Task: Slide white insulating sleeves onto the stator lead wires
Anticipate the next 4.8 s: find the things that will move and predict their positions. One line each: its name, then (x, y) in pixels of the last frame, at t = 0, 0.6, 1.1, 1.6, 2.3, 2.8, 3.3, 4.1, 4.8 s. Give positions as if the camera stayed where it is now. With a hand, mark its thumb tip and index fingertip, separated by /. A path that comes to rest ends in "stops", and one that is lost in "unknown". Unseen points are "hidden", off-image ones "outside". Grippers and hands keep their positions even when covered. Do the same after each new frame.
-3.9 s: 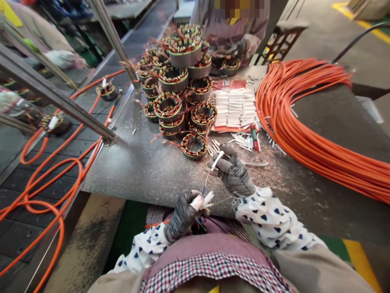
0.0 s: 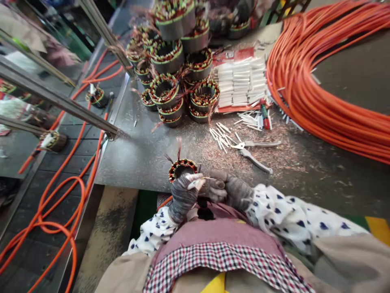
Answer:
orange cable with stripped leads: (194, 183) (192, 183) (192, 184) (182, 179) (192, 174) (194, 178) (195, 177) (197, 184) (200, 175)
left hand: (202, 177)/(201, 175) (203, 180)/(200, 180) (200, 182)/(198, 181) (190, 174)/(190, 175) (197, 171)/(198, 167) (197, 173)/(199, 167) (199, 176)/(201, 169) (205, 182)/(202, 177) (205, 172)/(207, 169)
right hand: (213, 170)/(224, 188) (209, 180)/(217, 183) (209, 189)/(215, 193) (194, 165)/(200, 159) (201, 164)/(203, 167) (211, 159)/(221, 177) (214, 167)/(221, 176) unknown

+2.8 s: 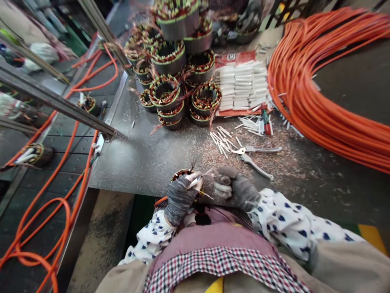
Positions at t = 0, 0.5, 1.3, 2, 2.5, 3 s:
orange cable with stripped leads: (194, 182) (195, 182) (198, 189) (200, 179) (203, 182) (203, 184)
left hand: (197, 178)/(199, 171) (199, 181)/(202, 173) (206, 188)/(202, 182) (205, 177)/(208, 173) (207, 178)/(209, 175) (206, 180)/(208, 176)
right hand: (213, 164)/(222, 183) (215, 173)/(223, 182) unknown

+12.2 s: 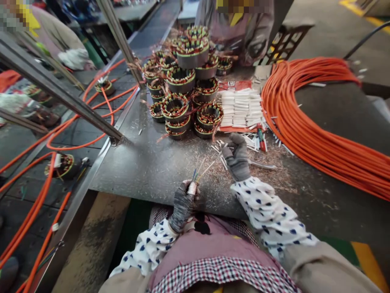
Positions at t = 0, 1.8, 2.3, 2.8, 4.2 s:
orange cable with stripped leads: (192, 188) (202, 187) (201, 188) (200, 189) (198, 197)
left hand: (199, 180)/(198, 187) (205, 181)/(205, 183) (205, 183)/(205, 186) (205, 182)/(203, 185) (205, 190)/(202, 196)
right hand: (224, 149)/(232, 136) (235, 126)/(235, 117) (238, 128)/(236, 118) unknown

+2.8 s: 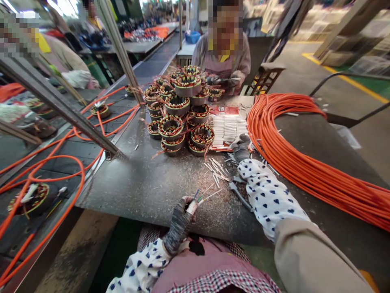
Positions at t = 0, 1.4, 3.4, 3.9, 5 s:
copper-wound stator: (202, 135) (202, 135) hidden (185, 201) (185, 201)
orange cable with stripped leads: (192, 208) (189, 216) (161, 218) (190, 209) (188, 216)
left hand: (197, 200)/(196, 204) (196, 208)/(194, 215) (168, 210)/(169, 208) (199, 213)/(200, 204) (197, 214)/(195, 213)

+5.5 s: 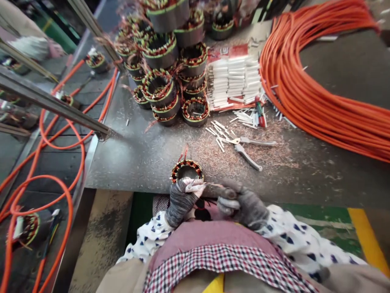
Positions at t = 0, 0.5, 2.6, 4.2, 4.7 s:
orange cable with stripped leads: (194, 187) (190, 184) (191, 179) (192, 175) (197, 177)
left hand: (201, 183)/(198, 182) (203, 189)/(197, 187) (196, 176)/(198, 171) (196, 169)/(199, 163) (201, 171)/(203, 167)

